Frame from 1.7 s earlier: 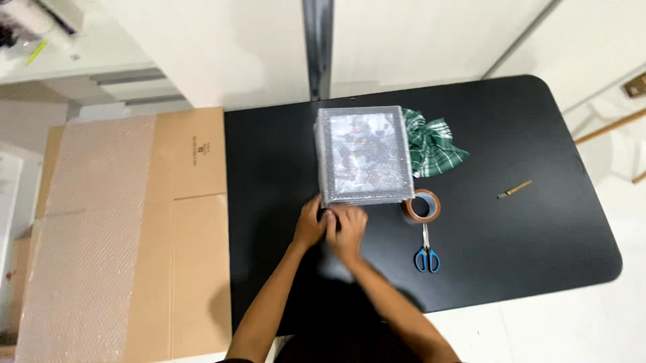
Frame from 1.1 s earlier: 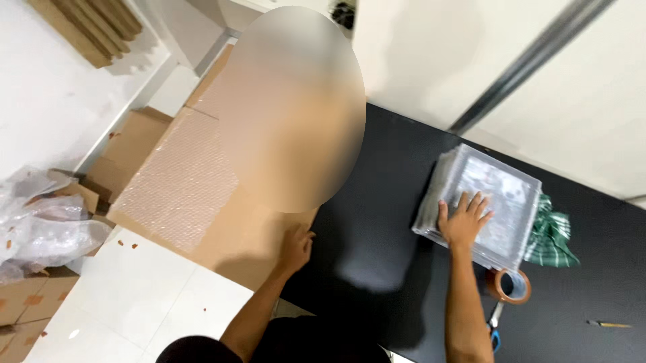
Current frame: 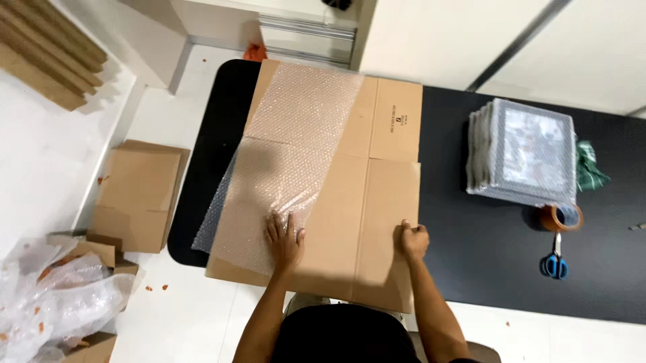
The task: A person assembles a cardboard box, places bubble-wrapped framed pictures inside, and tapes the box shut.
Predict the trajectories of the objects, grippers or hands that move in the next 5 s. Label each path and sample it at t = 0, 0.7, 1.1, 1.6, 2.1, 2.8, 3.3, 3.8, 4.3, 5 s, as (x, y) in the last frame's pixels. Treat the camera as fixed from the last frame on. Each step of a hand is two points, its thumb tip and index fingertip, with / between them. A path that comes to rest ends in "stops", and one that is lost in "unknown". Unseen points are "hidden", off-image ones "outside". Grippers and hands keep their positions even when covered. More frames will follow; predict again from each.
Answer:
brown cardboard box: (323, 182) (363, 172) (363, 172) (368, 180) (373, 183) (390, 194) (378, 217) (401, 227) (384, 219) (394, 162)
bubble wrap sheet: (283, 161) (294, 163) (247, 163) (233, 163) stops
left hand: (304, 231)/(291, 212) (271, 238)/(250, 225) (253, 243)/(226, 241) (298, 222)/(294, 211) (285, 210)/(264, 209) (279, 216)/(266, 215) (254, 228)/(256, 230) (222, 198)/(219, 224) (251, 112)/(255, 117) (263, 120)/(263, 122)
right hand: (406, 220)/(414, 226) (298, 195)/(313, 172) (265, 187)/(269, 163) (394, 225)/(417, 217) (433, 246)/(444, 254) (462, 254)/(474, 250) (479, 270)/(485, 266) (565, 277)/(571, 276) (541, 192)/(562, 168) (523, 172)/(533, 156)

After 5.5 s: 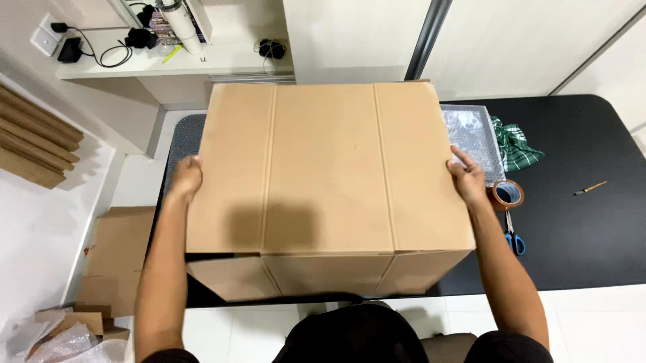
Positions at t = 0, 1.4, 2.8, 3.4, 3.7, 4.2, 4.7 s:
brown cardboard box: (326, 190) (313, 179) (240, 195) (240, 200) (242, 190) (246, 184) (296, 167)
left hand: (196, 157)/(202, 161) (342, 263)/(319, 228) (160, 254)/(140, 224) (144, 343)/(163, 282) (146, 295)/(129, 213) (162, 236)/(61, 277) (274, 280)/(237, 250)
right hand: (449, 160)/(453, 146) (459, 210)/(429, 183) (345, 254)/(341, 235) (436, 317)/(406, 177) (391, 299)/(384, 204) (366, 192)/(455, 202) (413, 145)/(418, 136)

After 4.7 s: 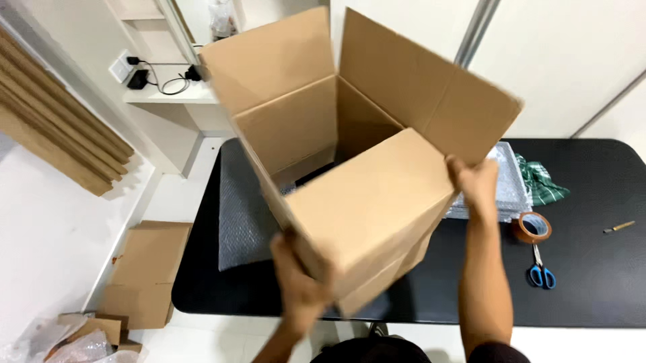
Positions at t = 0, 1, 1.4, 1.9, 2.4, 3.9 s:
brown cardboard box: (348, 166) (369, 160) (368, 163) (382, 154) (385, 150) (381, 166)
left hand: (330, 256)/(296, 230) (252, 138)/(259, 131) (239, 140)/(262, 142) (267, 169)/(269, 187) (331, 161)/(330, 137) (338, 141)/(317, 117)
right hand: (449, 158)/(453, 151) (446, 178)/(455, 171) (447, 159)/(450, 153) (464, 162)/(472, 151) (473, 143)/(498, 111) (429, 153)/(447, 131)

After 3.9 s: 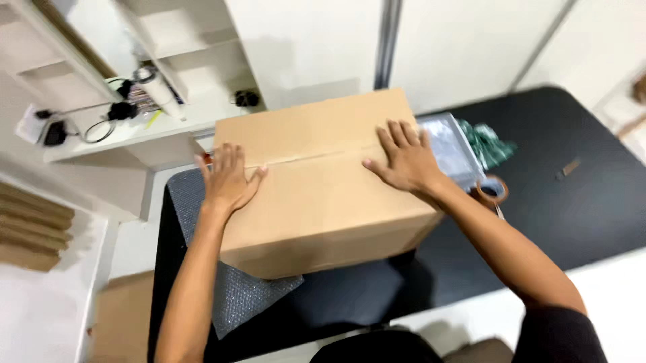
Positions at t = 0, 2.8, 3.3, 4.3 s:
brown cardboard box: (323, 182) (324, 198) stops
green plaid cloth: (488, 144) (554, 177) (472, 125) (328, 162)
left hand: (269, 169)/(242, 146) (502, 194)/(502, 176) (386, 181)/(371, 160) (264, 186)/(242, 150)
right hand: (364, 161)/(379, 130) (537, 178)/(546, 168) (503, 101)/(484, 86) (289, 177)/(272, 147)

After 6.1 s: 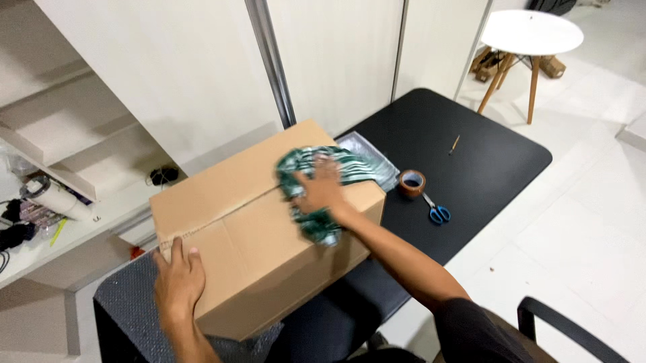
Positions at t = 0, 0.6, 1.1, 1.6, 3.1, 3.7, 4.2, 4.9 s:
green plaid cloth: (321, 187) (250, 211) (358, 192) (389, 198) (400, 240) stops
brown packing tape roll: (411, 183) (411, 183) (411, 183) (411, 183) (443, 161) (440, 154) (406, 141) (322, 179)
left hand: (191, 248)/(175, 238) (191, 258)/(181, 243) (252, 230)/(232, 215) (431, 200)/(421, 183) (459, 160)/(450, 143) (455, 161)/(450, 157) (433, 153)/(428, 150) (353, 194)/(342, 197)
right hand: (291, 198)/(293, 170) (238, 245)/(228, 221) (365, 191)/(354, 161) (399, 207)/(399, 196) (454, 175)/(453, 166) (470, 156)/(468, 146) (446, 139)/(442, 132) (358, 181)/(358, 182)

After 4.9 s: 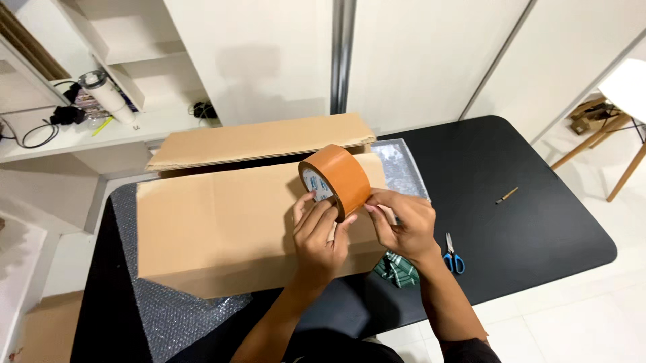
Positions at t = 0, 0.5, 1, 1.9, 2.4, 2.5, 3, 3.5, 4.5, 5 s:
brown packing tape roll: (335, 182) (286, 190) (271, 193) (226, 140) (229, 154) (226, 162) (229, 161) (227, 156) (203, 164) (277, 149)
left hand: (355, 214)/(344, 212) (302, 225)/(293, 219) (269, 223)/(268, 195) (147, 122)/(148, 122) (146, 173)/(146, 171) (143, 175)/(145, 175) (152, 185)/(155, 183) (154, 177)/(154, 176) (147, 184)/(144, 179) (169, 165)/(169, 169)
right hand: (368, 202)/(367, 204) (322, 199)/(320, 202) (294, 211)/(293, 217) (206, 169)/(225, 129) (231, 163)/(215, 132) (219, 172)/(208, 138) (214, 176)/(209, 138) (215, 164)/(223, 146) (200, 186)/(204, 148) (286, 149)/(276, 116)

